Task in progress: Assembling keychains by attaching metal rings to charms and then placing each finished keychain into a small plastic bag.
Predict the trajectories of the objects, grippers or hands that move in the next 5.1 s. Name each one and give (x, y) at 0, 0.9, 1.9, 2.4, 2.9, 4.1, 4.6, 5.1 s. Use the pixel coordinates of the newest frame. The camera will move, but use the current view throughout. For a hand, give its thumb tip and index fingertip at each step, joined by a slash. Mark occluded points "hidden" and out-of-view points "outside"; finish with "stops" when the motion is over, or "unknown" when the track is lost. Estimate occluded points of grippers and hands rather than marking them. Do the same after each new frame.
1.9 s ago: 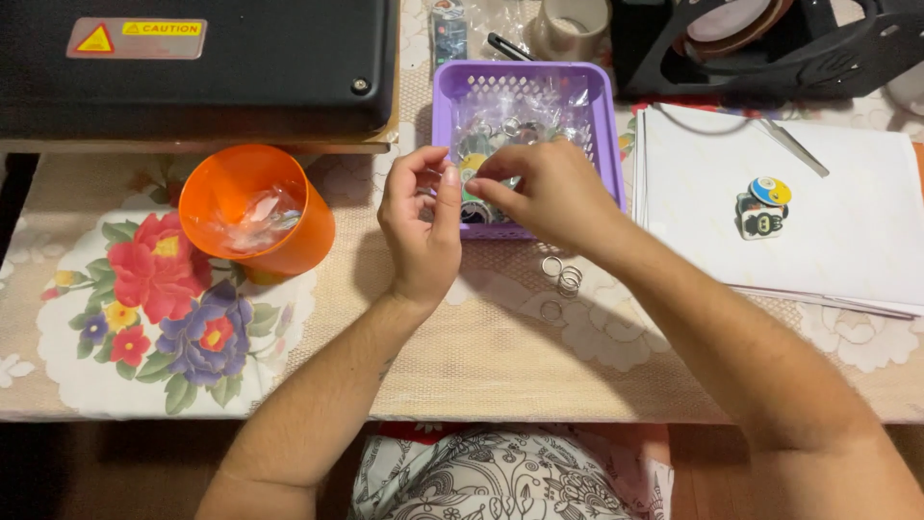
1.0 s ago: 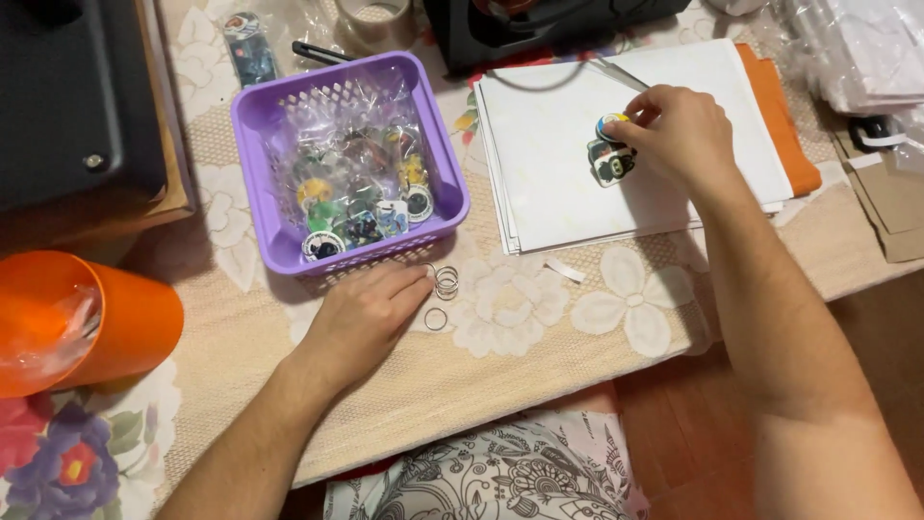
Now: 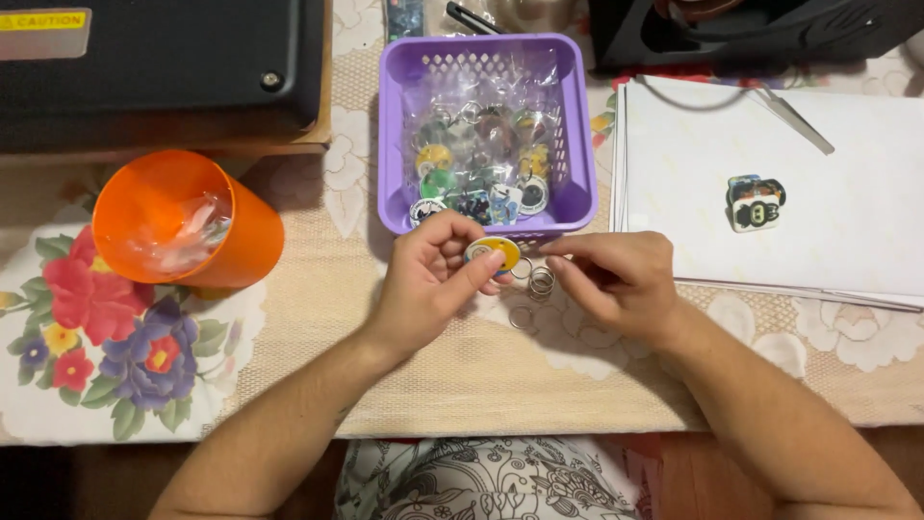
round yellow and blue charm: (494, 256) (489, 257) (498, 274) (498, 270) (495, 279) (506, 270) (512, 276) (513, 285)
metal split ring: (521, 269) (525, 264) (534, 273) (533, 266) (534, 279) (532, 270) (535, 275) (535, 282)
left hand: (498, 260)/(491, 251) (497, 259)/(489, 243) (533, 284)/(529, 270) (539, 285)/(533, 279) (534, 291)/(542, 289) (520, 281)/(527, 272) (524, 290)/(529, 276) (529, 303)/(529, 285)
right hand: (545, 256)/(540, 249) (532, 274)/(540, 271) (530, 286)/(541, 279) (533, 272)/(531, 263) (538, 284)/(529, 266) (536, 275)/(533, 268) (541, 280)/(536, 271) (541, 283)/(536, 277)

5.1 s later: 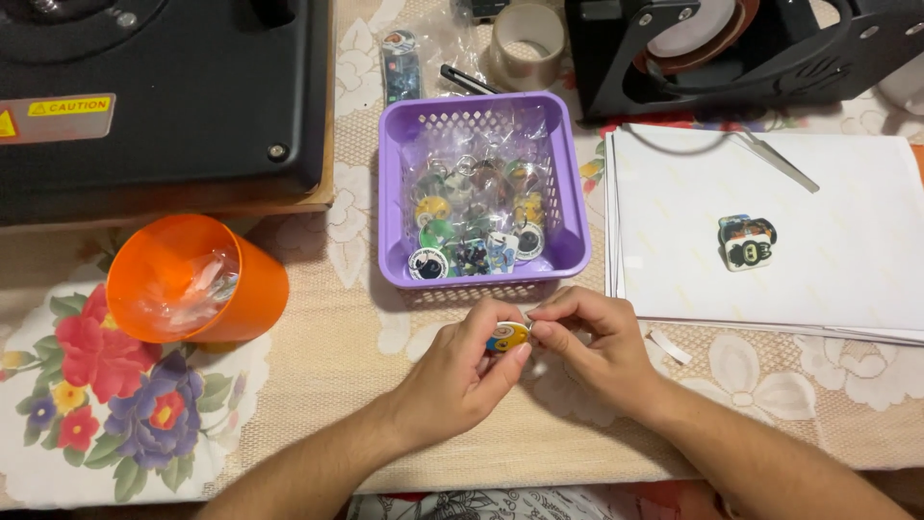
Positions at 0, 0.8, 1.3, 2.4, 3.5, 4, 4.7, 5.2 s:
round yellow and blue charm: (507, 337) (498, 348) (493, 356) (496, 362) (504, 327) (515, 346) (502, 325) (557, 321)
metal split ring: (531, 328) (523, 343) (514, 356) (516, 356) (530, 324) (527, 327) (524, 323) (572, 293)
left hand: (526, 350)/(525, 331) (514, 365)/(504, 353) (504, 371)/(490, 369) (506, 369)/(501, 367) (527, 337)/(528, 324) (532, 350)/(531, 343) (526, 329)/(524, 314) (524, 351)/(525, 338)
right hand: (537, 328)/(533, 322) (533, 342)/(529, 341) (523, 350)/(520, 353) (522, 345)/(519, 350) (528, 323)/(528, 319) (528, 328)/(527, 329) (530, 323)/(523, 319) (565, 292)/(564, 301)

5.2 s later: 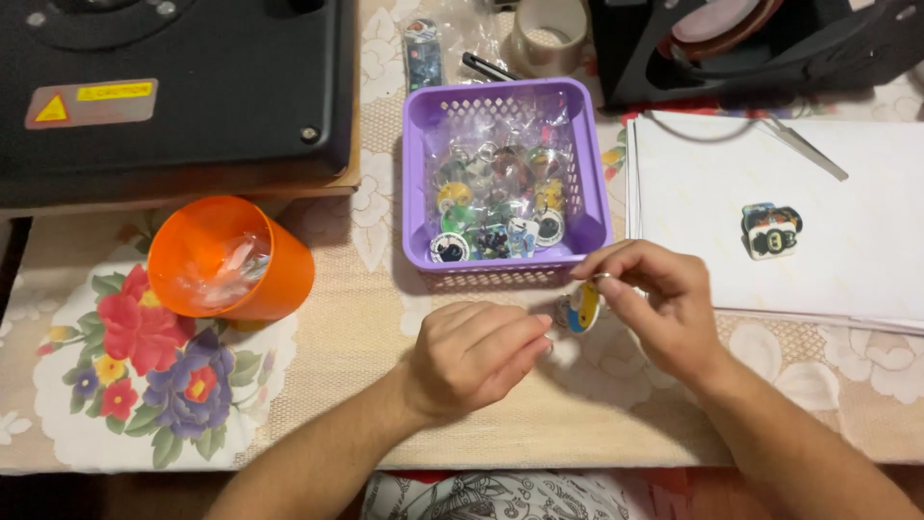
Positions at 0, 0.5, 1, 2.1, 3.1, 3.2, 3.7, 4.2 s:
round yellow and blue charm: (582, 308) (488, 247) (480, 237) (487, 252) stops
white rectangular charm with black bunny figure: (772, 241) (772, 241) (772, 241) (769, 246) (544, 328) (543, 330) (548, 342) (562, 328)
metal split ring: (598, 280) hidden hidden (476, 259) stops
metal split ring: hidden (528, 359) (528, 359) (544, 348) (516, 307) (518, 306) (524, 313) (536, 302)
left hand: (550, 334)/(552, 322) (424, 237)/(415, 210) (433, 236)/(426, 212) (548, 356)/(538, 338) (508, 304)/(508, 317) (507, 303)/(504, 321) (521, 311)/(513, 323) (560, 356)/(562, 286)
right hand: (591, 278)/(590, 288) (476, 219)/(490, 225) (464, 207)/(473, 214) (751, 240)/(812, 205) (510, 330)/(511, 314) (515, 328)/(512, 313) (523, 334)/(522, 323) (527, 317)/(536, 312)

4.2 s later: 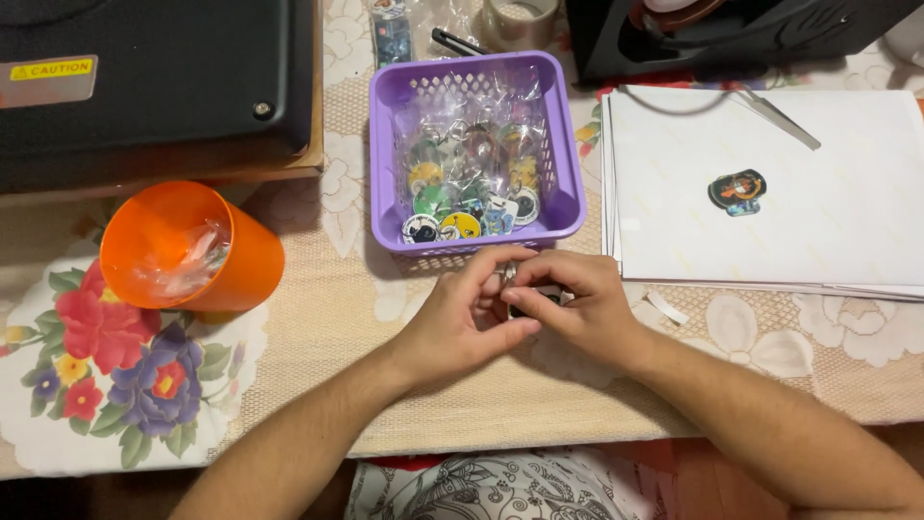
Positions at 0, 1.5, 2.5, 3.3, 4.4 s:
white rectangular charm with black bunny figure: (537, 300) (494, 304) (501, 282) (506, 289) (504, 296)
metal split ring: (508, 273) (526, 295) (534, 283) (531, 288) (531, 291)
left hand: (535, 328)/(535, 256) (539, 317)/(527, 310) (519, 290)/(533, 282) (512, 291)/(520, 292) (522, 304)/(523, 288)
right hand: (500, 291)/(509, 285) (524, 290)/(513, 289) (537, 283)/(532, 266) (536, 275)/(522, 273) (536, 278)/(525, 278)

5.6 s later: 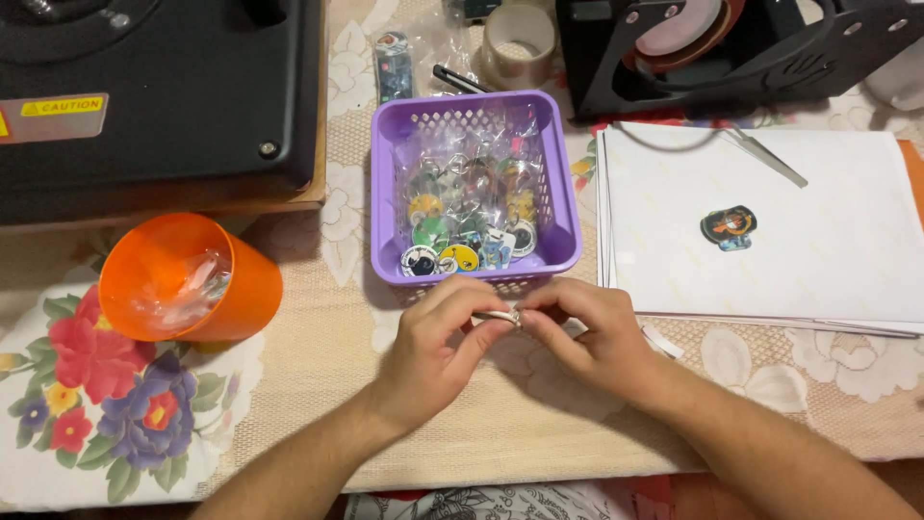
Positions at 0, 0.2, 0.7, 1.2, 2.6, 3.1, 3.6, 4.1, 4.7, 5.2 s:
white rectangular charm with black bunny figure: (494, 315) (500, 321) (497, 313) (499, 319) (524, 245) (511, 246) stops
dark rounded charm with orange picture: (728, 224) (728, 224) (728, 224) (728, 224) (728, 224) (732, 222) (736, 221) (647, 259) (479, 292) (456, 288)
metal split ring: (517, 318) (524, 313) (524, 322) (532, 315) hidden (515, 225) stops
metal split ring: hidden hidden hidden hidden hidden (542, 316) (542, 316) (542, 316) (538, 316) (576, 285)
left hand: (510, 316)/(509, 307) (517, 321)/(517, 315) (517, 325)/(514, 317) (522, 330)/(521, 323) (448, 272)/(453, 263) (460, 291)/(469, 277) (495, 328)/(501, 322) (522, 348)/(501, 306) (488, 299)/(497, 278) (467, 289)/(478, 268)
right hand: (520, 311)/(520, 304) (530, 309)/(532, 308) (531, 310)/(519, 303) (533, 316)/(532, 314) (531, 224)/(538, 220) (647, 169)/(650, 161) (725, 221)/(759, 204) (652, 271)/(662, 255) (549, 331)/(549, 320) (579, 300)/(584, 296)

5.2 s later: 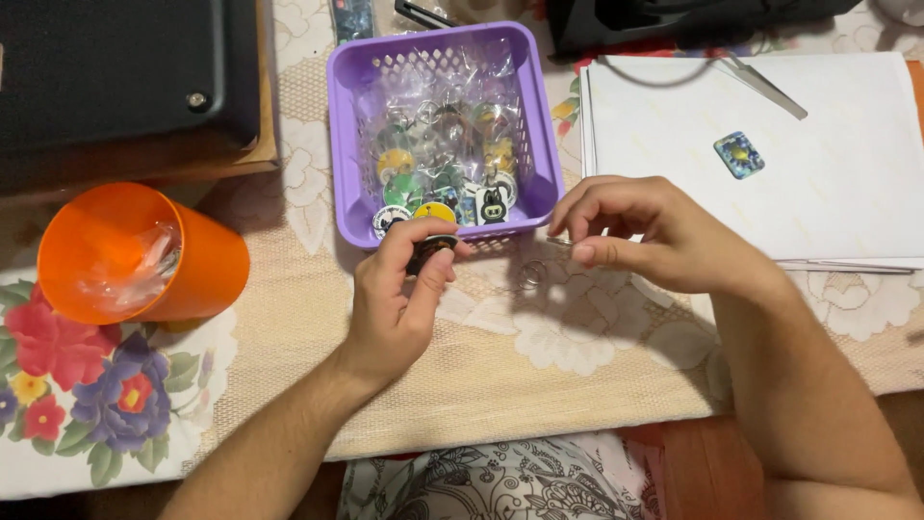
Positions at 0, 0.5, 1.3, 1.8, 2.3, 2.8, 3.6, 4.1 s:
dark rounded charm with orange picture: (430, 253) (461, 306) (475, 297) (471, 280) (474, 279) (465, 282) (479, 287) (471, 308)
metal split ring: (560, 243) (507, 296) (506, 295) (505, 301) (504, 278) (502, 279) (504, 283) (498, 307)
left hand: (444, 254)/(455, 231) (513, 325)/(507, 311) (491, 295)/(502, 293) (481, 277)/(489, 288) (492, 284)/(507, 281) (492, 280)/(503, 272) (491, 289)/(508, 281) (493, 317)/(489, 317)
right hand: (565, 258)/(569, 254) (513, 290)/(503, 285) (514, 302)/(514, 291) (510, 297)/(510, 285) (511, 277)/(510, 269) (507, 271)/(500, 264) (508, 274)/(505, 269) (503, 296)/(496, 298)

